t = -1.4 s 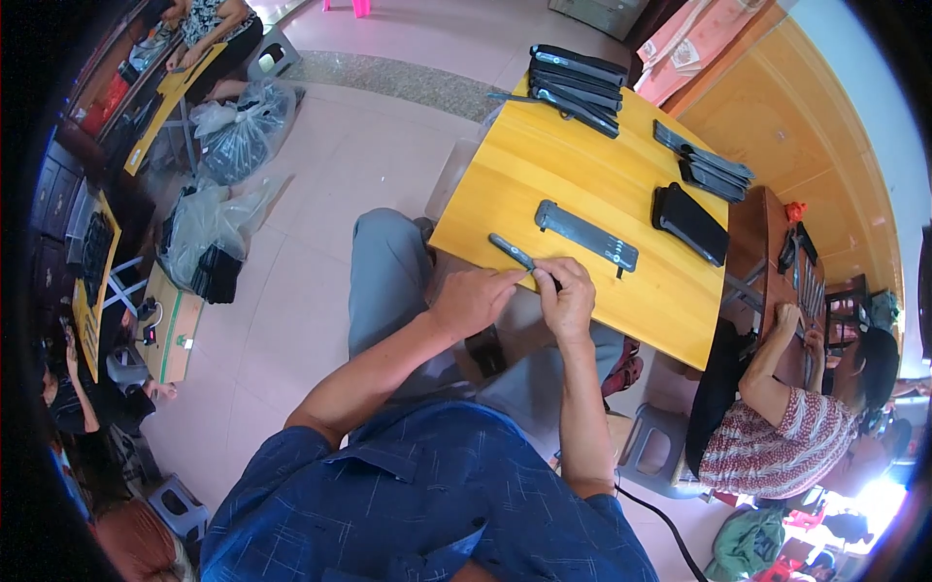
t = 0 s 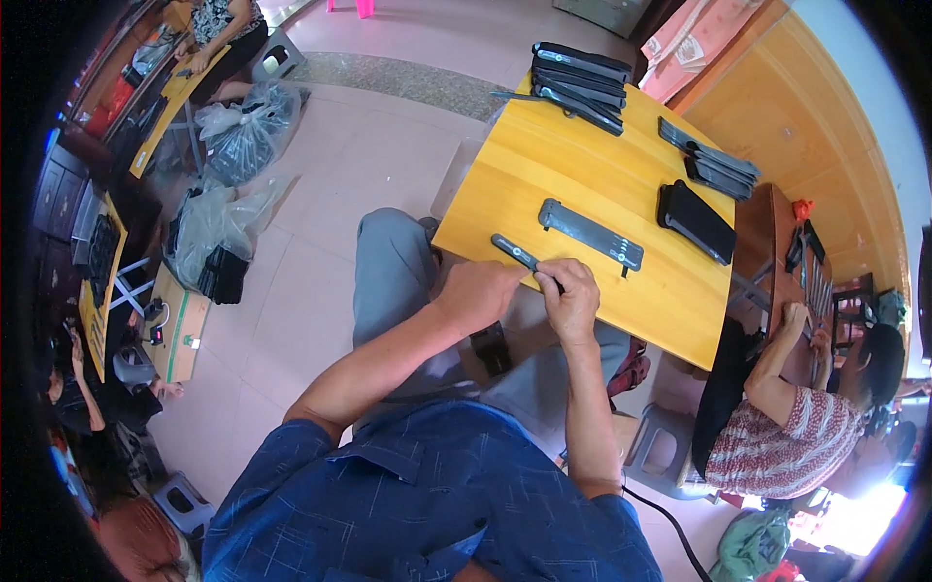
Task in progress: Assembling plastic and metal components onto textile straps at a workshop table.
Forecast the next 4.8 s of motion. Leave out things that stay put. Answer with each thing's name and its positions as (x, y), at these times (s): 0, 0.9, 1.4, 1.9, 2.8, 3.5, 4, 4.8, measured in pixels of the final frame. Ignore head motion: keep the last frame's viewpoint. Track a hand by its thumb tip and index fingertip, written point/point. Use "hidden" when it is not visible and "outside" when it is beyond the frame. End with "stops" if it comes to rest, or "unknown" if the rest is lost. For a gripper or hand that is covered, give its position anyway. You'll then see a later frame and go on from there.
left hand: (518, 280)/(521, 275) (507, 273)/(511, 245) (510, 267)/(511, 243) (504, 265)/(508, 242) (493, 255)/(499, 233) (480, 257)/(493, 231) stops
right hand: (543, 275)/(545, 268) (539, 274)/(541, 269) (529, 259)/(533, 259) stops

